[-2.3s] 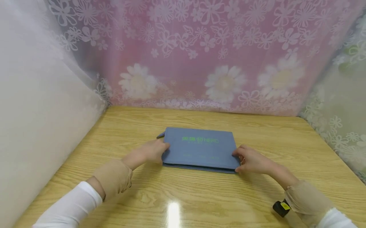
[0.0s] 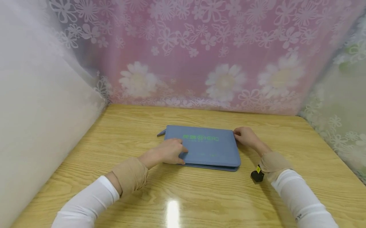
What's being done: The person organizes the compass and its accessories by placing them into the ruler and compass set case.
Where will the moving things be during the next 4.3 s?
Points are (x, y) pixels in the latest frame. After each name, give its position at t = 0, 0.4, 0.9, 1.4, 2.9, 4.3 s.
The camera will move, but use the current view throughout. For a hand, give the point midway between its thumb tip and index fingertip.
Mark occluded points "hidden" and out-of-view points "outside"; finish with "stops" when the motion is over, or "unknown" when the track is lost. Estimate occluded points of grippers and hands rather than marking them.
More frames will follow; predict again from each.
right hand: (237, 134) (239, 137) (238, 138) (240, 143) (240, 149) (244, 163)

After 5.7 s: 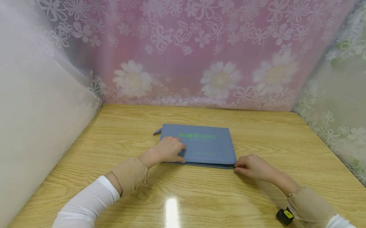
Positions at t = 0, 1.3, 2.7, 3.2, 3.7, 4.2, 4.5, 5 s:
right hand: (237, 169) (227, 170) (220, 170) (217, 169) (214, 169) (211, 169) (211, 169) (207, 170)

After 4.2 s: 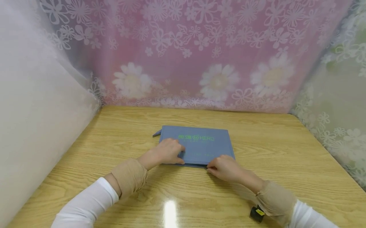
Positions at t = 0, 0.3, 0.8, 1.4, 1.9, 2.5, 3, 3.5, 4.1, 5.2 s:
right hand: (211, 170) (210, 170) (206, 171) (200, 171) (198, 171) (195, 171) (195, 171) (193, 170) (191, 169) (180, 169)

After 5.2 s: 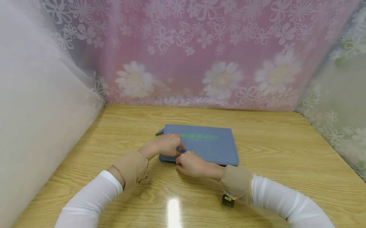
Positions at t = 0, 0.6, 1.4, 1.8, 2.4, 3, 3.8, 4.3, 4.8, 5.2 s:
blue zippered compass set case: (199, 145) (199, 145) (199, 146) (199, 146) (199, 144) (199, 142) (198, 139) (198, 136) stops
left hand: (187, 153) (185, 148) (183, 147) (180, 135) (169, 129) (171, 145) (176, 156) (180, 156) stops
right hand: (183, 168) (177, 166) (170, 165) (185, 174) (212, 166) (225, 151) (222, 136) (220, 133) (224, 160) (222, 164)

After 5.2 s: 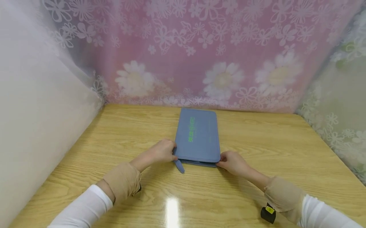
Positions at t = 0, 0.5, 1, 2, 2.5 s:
right hand: (222, 164) (222, 167) (215, 168) (205, 167) unknown

